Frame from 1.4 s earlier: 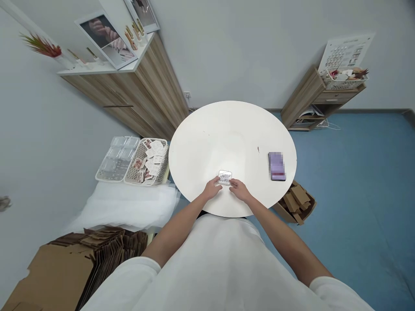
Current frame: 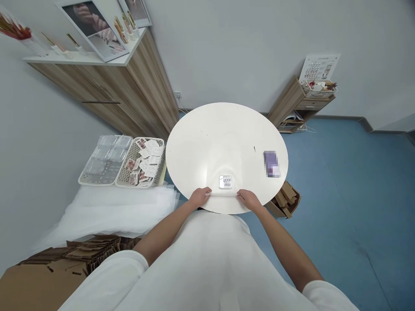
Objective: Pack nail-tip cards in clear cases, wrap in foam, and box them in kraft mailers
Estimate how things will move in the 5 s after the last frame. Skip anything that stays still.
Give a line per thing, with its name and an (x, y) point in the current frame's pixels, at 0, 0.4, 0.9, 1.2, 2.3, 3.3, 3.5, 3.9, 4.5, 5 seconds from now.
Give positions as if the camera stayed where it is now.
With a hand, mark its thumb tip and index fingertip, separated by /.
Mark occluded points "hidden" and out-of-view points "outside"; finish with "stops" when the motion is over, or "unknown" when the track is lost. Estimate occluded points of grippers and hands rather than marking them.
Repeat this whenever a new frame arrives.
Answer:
white foam wrap sheet: (224, 168) (224, 168) (224, 168) (224, 169) (223, 172) (224, 173) (224, 174) (221, 185) (221, 178) (220, 179)
left hand: (208, 196)/(211, 194) (208, 182)/(207, 177) (210, 183)/(218, 176) (219, 195)/(225, 185) (211, 185)/(209, 186) (219, 192)/(220, 180) (218, 194)/(220, 183) (216, 207)/(219, 194) (211, 187)/(210, 189) (205, 183)/(203, 185)
right hand: (240, 196)/(237, 198) (238, 185)/(237, 189) (235, 187)/(229, 185) (228, 192)/(227, 186) (232, 184)/(232, 182) (224, 190)/(225, 181) (227, 196)/(223, 184) (225, 208)/(223, 195) (228, 187)/(227, 184) (236, 185)/(236, 185)

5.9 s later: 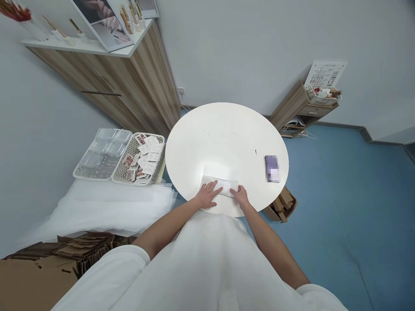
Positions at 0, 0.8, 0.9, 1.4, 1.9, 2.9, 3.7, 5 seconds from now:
left hand: (216, 205)/(222, 188) (215, 204)/(223, 190) (214, 203)/(223, 190) (207, 193)/(199, 186) (209, 189)/(201, 187) (215, 193)/(217, 186) (214, 209)/(219, 190) (212, 191)/(210, 187)
right hand: (231, 189)/(233, 187) (228, 187)/(228, 183) (228, 189)/(228, 181) (223, 195)/(222, 182) (221, 198)/(219, 184) (220, 189)/(221, 181) (224, 208)/(218, 192) (225, 198)/(226, 188)

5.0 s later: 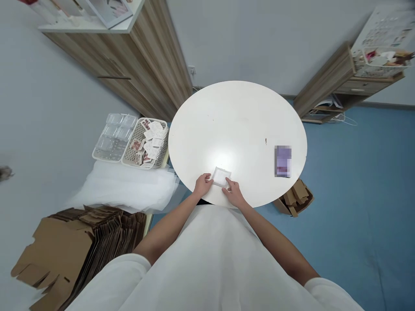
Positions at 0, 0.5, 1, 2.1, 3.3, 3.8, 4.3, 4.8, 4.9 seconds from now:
white foam wrap sheet: (221, 177) (210, 167) (183, 144) (180, 140) stops
kraft cardboard mailer box: (53, 259) (53, 259) (53, 259) (53, 259) (53, 259) (52, 265) (35, 272) (23, 279) (25, 276)
left hand: (212, 180)/(211, 175) (203, 175)/(202, 169) (181, 156)/(175, 147) (180, 166)/(172, 157) (80, 262)/(72, 256) (78, 278)/(71, 266) (63, 282)/(78, 278) outside/(21, 300) outside
right hand: (224, 189)/(227, 178) (210, 178)/(214, 168) (177, 151)/(184, 143) (188, 160)/(192, 153) (90, 239)/(93, 223) (65, 237)/(78, 234) (46, 257)/(52, 231) (25, 253)/(24, 239) (18, 256)/(18, 240)

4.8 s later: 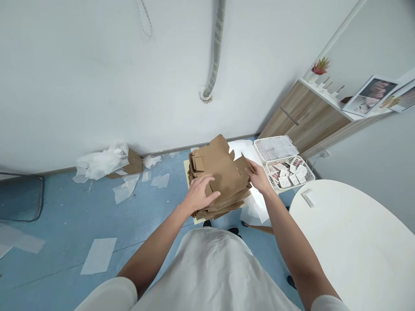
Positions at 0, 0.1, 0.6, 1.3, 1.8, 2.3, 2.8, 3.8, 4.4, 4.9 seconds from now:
kraft cardboard mailer box: (219, 170) (222, 171) (249, 172) (317, 224) (346, 266) (338, 259) (339, 257) (336, 260) (334, 260) (331, 260)
left hand: (218, 192)/(216, 180) (208, 182)/(200, 167) (220, 184)/(213, 165) (293, 208)/(292, 202) (332, 239)/(331, 227) (326, 235)/(323, 227) (314, 258)/(329, 250) (316, 249)/(336, 251) (310, 251)/(325, 237) (308, 239)/(307, 234)
right hand: (246, 168)/(243, 159) (250, 169)/(248, 159) (282, 184)/(281, 178) (359, 271)/(346, 261) outside/(368, 308) (360, 306)/(356, 300) (378, 294)/(382, 298) (371, 292)/(374, 283) (323, 283)/(345, 268) (322, 282)/(345, 268)

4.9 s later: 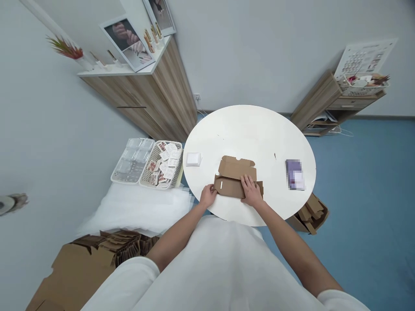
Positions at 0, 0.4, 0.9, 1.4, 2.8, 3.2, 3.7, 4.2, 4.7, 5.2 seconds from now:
kraft cardboard mailer box: (237, 178) (237, 180) (235, 181) (234, 184) (233, 177) (232, 177) (234, 178) (242, 176) (243, 172) (245, 170)
left hand: (214, 192)/(214, 186) (213, 190)/(212, 188) (220, 196)/(218, 190) (219, 192)/(216, 192) (226, 200)/(222, 174) (227, 200)/(222, 174) (229, 202)/(225, 175) (230, 195)/(223, 178) (230, 192)/(230, 184) (233, 193)/(228, 183)
right hand: (243, 200)/(240, 177) (240, 202)/(239, 177) (234, 204)/(237, 177) (239, 211)/(235, 183) (257, 193)/(265, 186) (249, 186)/(249, 185) (249, 190)/(251, 191) (256, 188)/(257, 193) (260, 187)/(256, 187) (262, 186)/(258, 185)

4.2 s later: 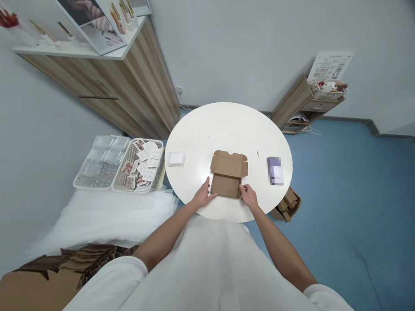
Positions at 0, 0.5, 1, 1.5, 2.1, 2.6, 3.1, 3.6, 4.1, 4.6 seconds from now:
white foam wrap sheet: (176, 158) (176, 158) (176, 158) (176, 158) (176, 158) (177, 161) (190, 165) (229, 175) (230, 177) (227, 179)
left hand: (216, 195)/(209, 178) (217, 192)/(216, 183) (219, 192)/(214, 183) (207, 201)/(206, 194) (173, 167)/(166, 161) (173, 166)/(172, 160) (186, 170)/(183, 165) (221, 179)/(220, 174) (222, 187)/(227, 182) (215, 185)/(216, 173)
right hand: (241, 186)/(242, 190) (245, 185)/(241, 185) (247, 184)/(243, 183) (247, 187)/(255, 180) (186, 171)/(190, 166) (182, 163)/(185, 159) (198, 169)/(199, 164) (235, 181)/(234, 176) (233, 187)/(232, 181) (240, 184)/(245, 175)

